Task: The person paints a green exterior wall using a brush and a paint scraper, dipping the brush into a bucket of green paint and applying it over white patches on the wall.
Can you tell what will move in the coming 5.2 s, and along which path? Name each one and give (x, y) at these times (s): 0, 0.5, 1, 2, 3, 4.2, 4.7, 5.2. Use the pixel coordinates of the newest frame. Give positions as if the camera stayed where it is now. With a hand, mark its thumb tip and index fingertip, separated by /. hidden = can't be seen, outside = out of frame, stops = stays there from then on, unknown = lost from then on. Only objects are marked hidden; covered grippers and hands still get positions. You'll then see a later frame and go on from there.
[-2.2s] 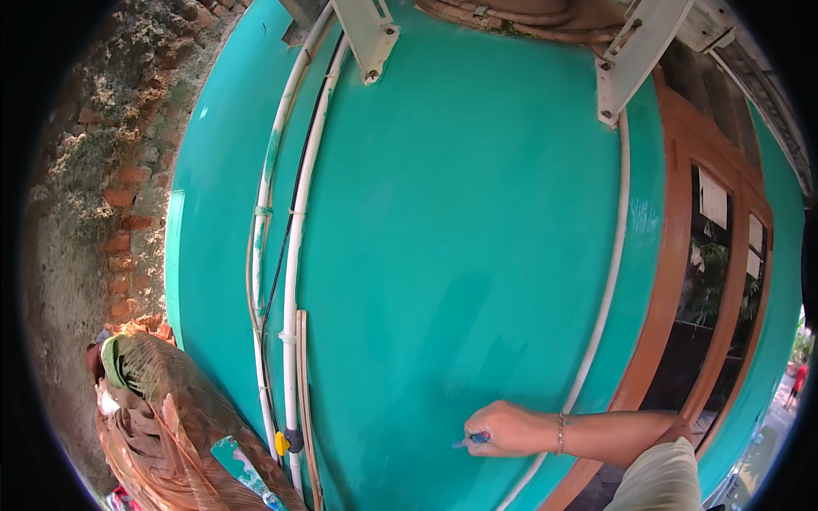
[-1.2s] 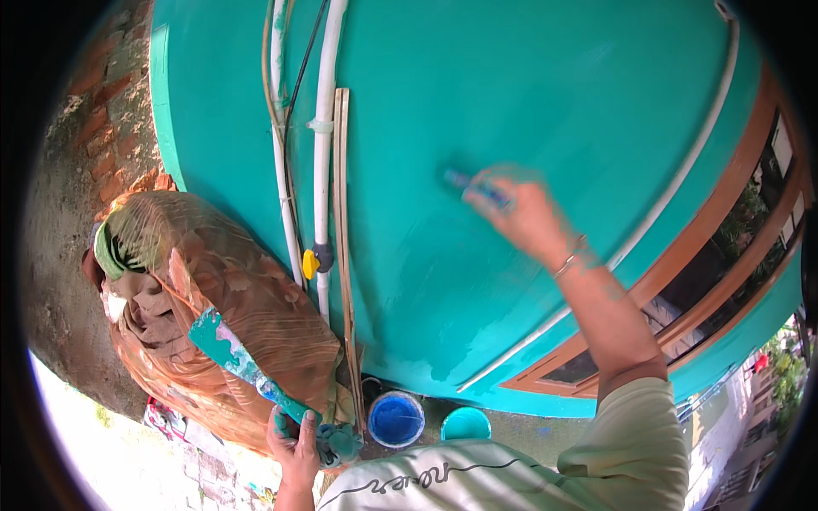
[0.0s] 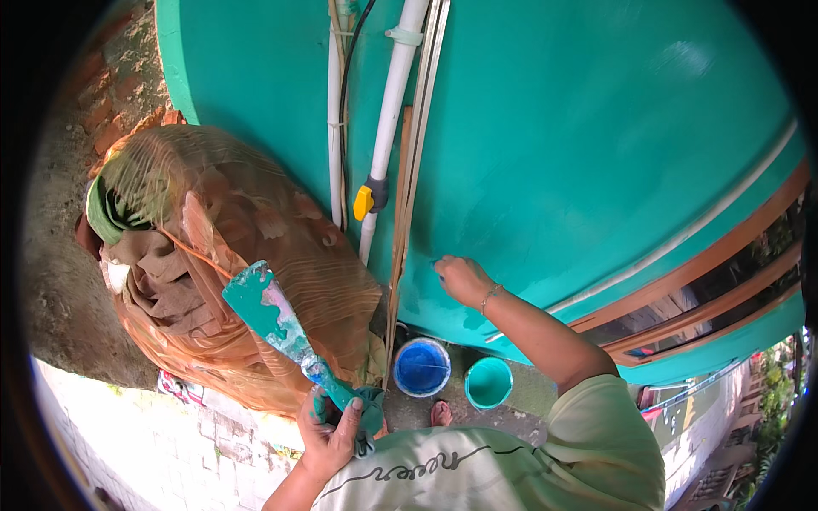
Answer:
blue-handled paint brush: (437, 263) (643, 34) (449, 323) (565, 407) (530, 409) (481, 375) stops
paint-stained scraper: (297, 345) (300, 332) (303, 341) (437, 437) (452, 430) (433, 435) (437, 432) (441, 430)
light teal rag: (367, 415) (368, 413) (389, 417) (507, 438) (491, 425) (454, 420) (455, 418) (460, 417)
left hand: (353, 400)/(346, 401) (359, 393)/(351, 390) (362, 401)/(353, 397) (470, 436)/(465, 432) (482, 435)/(481, 441) (459, 432)/(459, 434) (462, 429)/(461, 430) (466, 427)/(465, 430)
right hand: (441, 271)/(442, 269) (618, 46)/(627, 41) (447, 332)/(450, 328) (561, 406)/(566, 408) (531, 415)/(533, 410) (484, 380)/(483, 374) stops

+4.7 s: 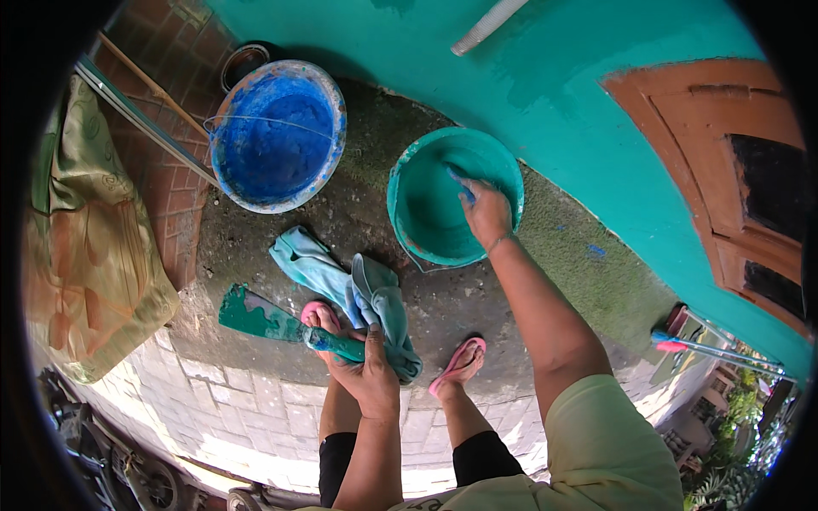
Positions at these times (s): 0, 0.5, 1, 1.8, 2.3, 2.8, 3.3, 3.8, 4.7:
blue-handled paint brush: (461, 183) (455, 187) (476, 209) (605, 175) (634, 201) (647, 210) (628, 189) (632, 193) (656, 224)
paint-stained scraper: (289, 328) (295, 326) (299, 326) (308, 317) (307, 315) (309, 318) (317, 317) (316, 313) (312, 309)
light teal rag: (351, 291) (366, 293) (370, 298) (378, 295) (376, 295) (378, 297) (382, 298) (381, 295) (378, 290)
left hand: (367, 327)/(361, 332) (376, 327)/(370, 335) (381, 329)/(374, 338) (382, 325)/(378, 336) (383, 323)/(378, 335) (385, 326)/(380, 333) (393, 326)/(385, 334) (391, 323)/(386, 331) (387, 320)/(382, 325)
right hand: (464, 196)/(464, 181) (459, 204)/(459, 186) (471, 228)/(477, 213) (595, 210)/(600, 195) (618, 234)/(631, 222) (632, 232)/(643, 224) (622, 215)/(630, 207) (614, 214)/(625, 204) (644, 240)/(649, 232)

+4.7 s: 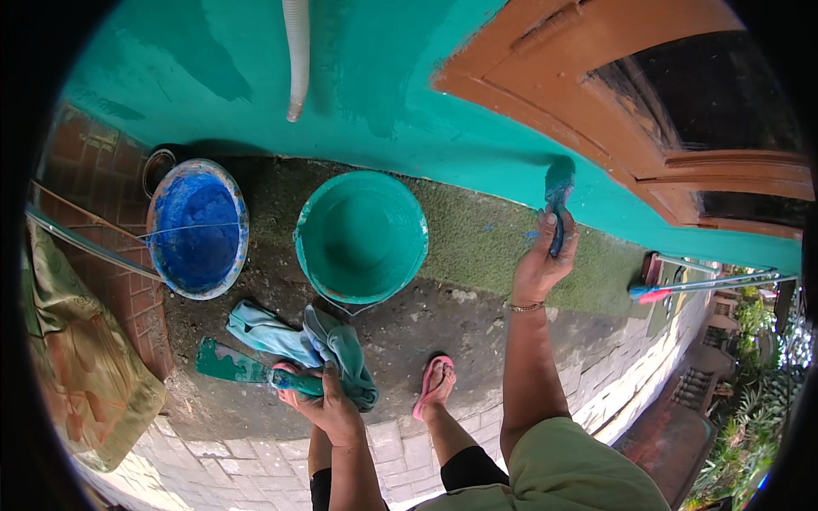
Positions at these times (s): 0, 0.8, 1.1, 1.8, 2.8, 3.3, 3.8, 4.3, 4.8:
blue-handled paint brush: (557, 198) (505, 179) (555, 208) (431, 184) (403, 164) (372, 163) (461, 86) (410, 98) outside
light teal rag: (308, 344) (305, 344) (305, 343) (302, 343) (293, 344) (279, 347) stops
right hand: (548, 219)/(553, 208) (499, 208)/(509, 193) (550, 224)/(555, 216) (434, 213)/(430, 198) (410, 189)/(407, 177) (382, 191)/(375, 176) (484, 133)/(486, 88) (418, 149)/(391, 124) (612, 45)/outside

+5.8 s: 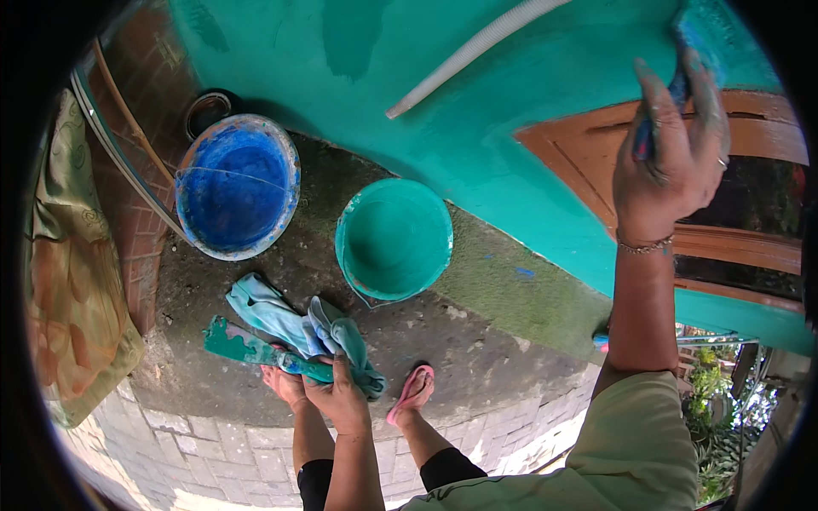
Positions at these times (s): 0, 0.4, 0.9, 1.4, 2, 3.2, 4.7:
blue-handled paint brush: (684, 70) (451, 159) (683, 86) (509, 153) (533, 138) (523, 139) (581, 284)
paint-stained scraper: (266, 354) (265, 357) (261, 361) (266, 359) (268, 359) (263, 361) (302, 335)
light teal rag: (309, 328) (308, 331) (303, 332) (313, 330) (314, 328) (309, 328) (348, 330)
left hand: (337, 353)/(334, 362) (337, 356)/(333, 364) (336, 357)/(329, 364) (339, 358)/(328, 365) (340, 360)/(324, 355) (330, 360)/(316, 358) (362, 347)/(341, 343)
right hand: (645, 100)/(636, 64) (461, 179)/(450, 160) (640, 120)/(639, 94) (511, 183)/(498, 168) (514, 186)/(504, 168) (520, 161)/(520, 147) (574, 290)/(574, 284)

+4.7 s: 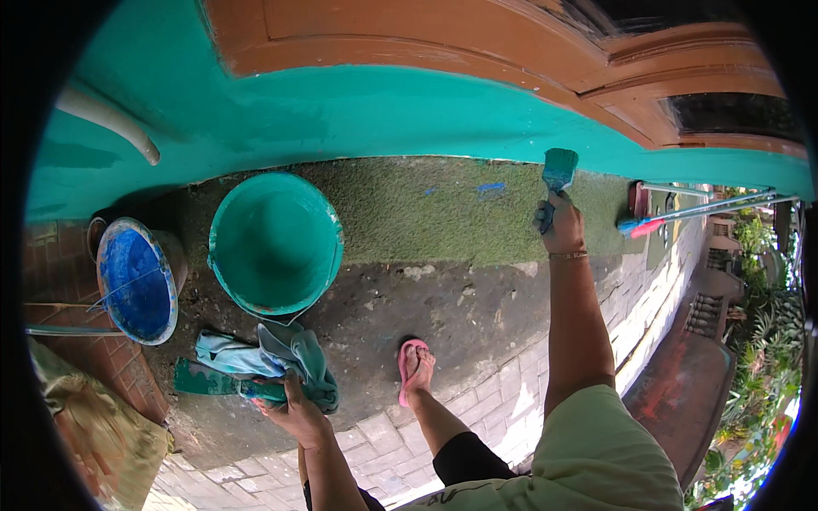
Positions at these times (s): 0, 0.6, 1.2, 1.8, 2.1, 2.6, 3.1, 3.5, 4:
blue-handled paint brush: (555, 183) (471, 151) (493, 161) (538, 157) (535, 175) (577, 161) (557, 150) (480, 230) (381, 254)
paint-stained scraper: (227, 385) (226, 385) (236, 384) (243, 380) (238, 380) (238, 376) (240, 374) (235, 381) (229, 397)
light teal rag: (271, 359) (270, 359) (282, 358) (291, 353) (287, 353) (287, 350) (289, 348) (279, 354) (269, 356)
left hand: (286, 373)/(274, 372) (283, 374)/(284, 376) (292, 373)/(287, 372) (295, 370)/(296, 369) (294, 369)/(281, 366) (295, 366)/(283, 366) (292, 366)/(293, 367) (292, 371)/(278, 370) (282, 382)/(271, 381)
right hand: (547, 195)/(545, 187) (478, 182)/(480, 164) (515, 182)/(518, 167) (546, 169)/(550, 161) (548, 187)/(549, 178) (580, 182)/(585, 175) (543, 166)/(554, 163) (470, 250)/(477, 258) (343, 257)/(350, 273)

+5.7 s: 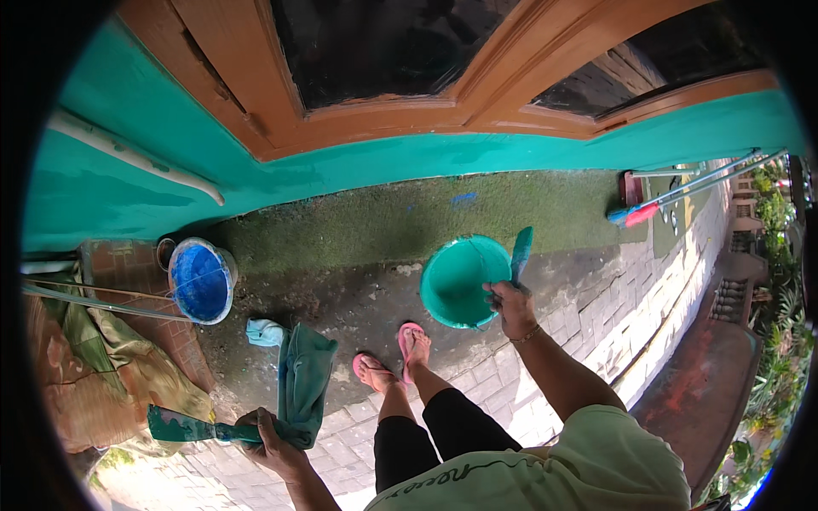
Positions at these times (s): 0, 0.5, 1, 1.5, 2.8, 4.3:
blue-handled paint brush: (519, 262) (530, 222) (502, 229) (477, 249) (412, 243) (402, 247)
paint-stained scraper: (207, 429) (240, 434) (357, 414) (362, 316) (358, 319) (533, 168)
light teal rag: (298, 373) (338, 376) (447, 336) (424, 294) (388, 297) (406, 299)
green paint bucket: (465, 281) (468, 250) (442, 220) (439, 216) (437, 216) (431, 219)
left hand: (257, 411)/(261, 420) (306, 411)/(307, 423) (412, 378)/(415, 385) (421, 312)/(417, 319) (407, 311)/(407, 316) (436, 264)/(423, 263)
right hand: (495, 284)/(490, 286) (505, 231)/(498, 233) (486, 229)/(479, 231) (485, 257)/(491, 252) (423, 257)/(432, 244) (541, 185)/(545, 185)

